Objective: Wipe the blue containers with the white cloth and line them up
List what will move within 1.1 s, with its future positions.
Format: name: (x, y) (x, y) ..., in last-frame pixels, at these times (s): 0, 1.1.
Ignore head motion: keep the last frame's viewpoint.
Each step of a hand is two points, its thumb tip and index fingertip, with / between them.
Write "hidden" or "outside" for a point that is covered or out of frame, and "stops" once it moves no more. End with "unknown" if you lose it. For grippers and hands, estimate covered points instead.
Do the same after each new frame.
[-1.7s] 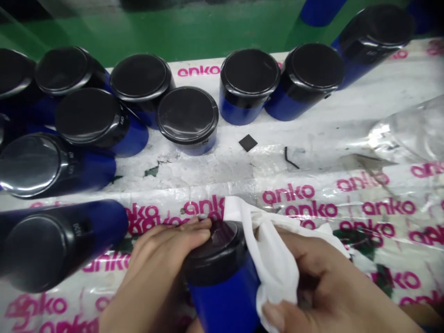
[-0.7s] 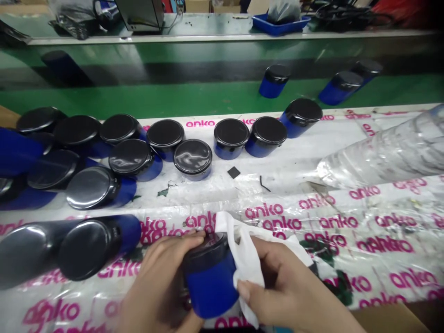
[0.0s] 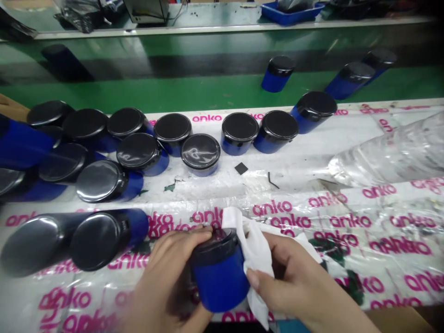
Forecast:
white cloth: (255, 252) (261, 201)

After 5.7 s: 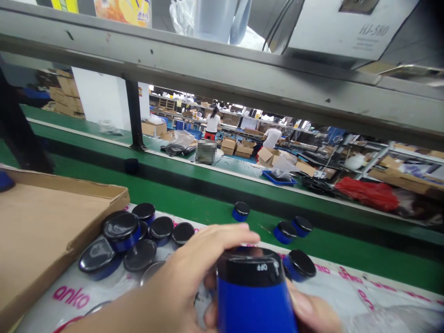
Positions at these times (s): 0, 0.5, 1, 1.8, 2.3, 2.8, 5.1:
blue container with black lid: (253, 294) (233, 282) (210, 249) (178, 204) (193, 172) (185, 180) (185, 180)
blue container with black lid: (241, 211) (241, 211) (241, 211) (241, 211) (241, 211) hidden (242, 253)
left hand: (229, 303)/(256, 238) (220, 276)/(247, 246) (221, 253)/(243, 205) (134, 158)/(151, 152) (99, 137)/(120, 136) (128, 151)/(141, 145) (222, 258)/(242, 206)

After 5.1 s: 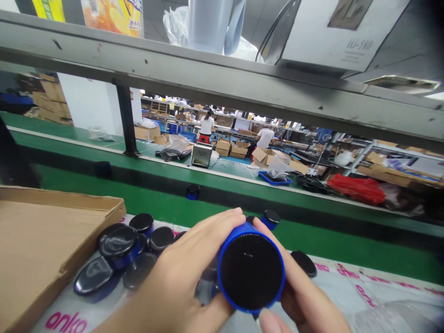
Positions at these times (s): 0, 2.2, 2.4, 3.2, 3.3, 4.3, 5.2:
blue container with black lid: (250, 268) (256, 298) (257, 301) (220, 189) (219, 187) hidden hidden
blue container with black lid: (251, 220) (251, 220) (251, 220) (251, 220) (251, 220) (251, 220) (225, 222)
left hand: (230, 273)/(248, 220) (227, 289)/(261, 246) (221, 281)/(261, 247) (168, 203)/(173, 168) (168, 202)/(174, 168) (165, 194)/(177, 175) (179, 207)/(190, 187)

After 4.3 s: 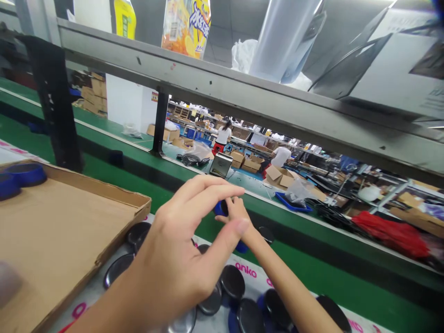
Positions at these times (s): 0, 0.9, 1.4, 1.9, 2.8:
blue container with black lid: (242, 245) (249, 246) (255, 246) (269, 260) (331, 325)
left hand: (234, 214)/(248, 197) (242, 229)/(251, 209) (247, 231)/(254, 209) (267, 266)/(276, 238) outside/(315, 272)

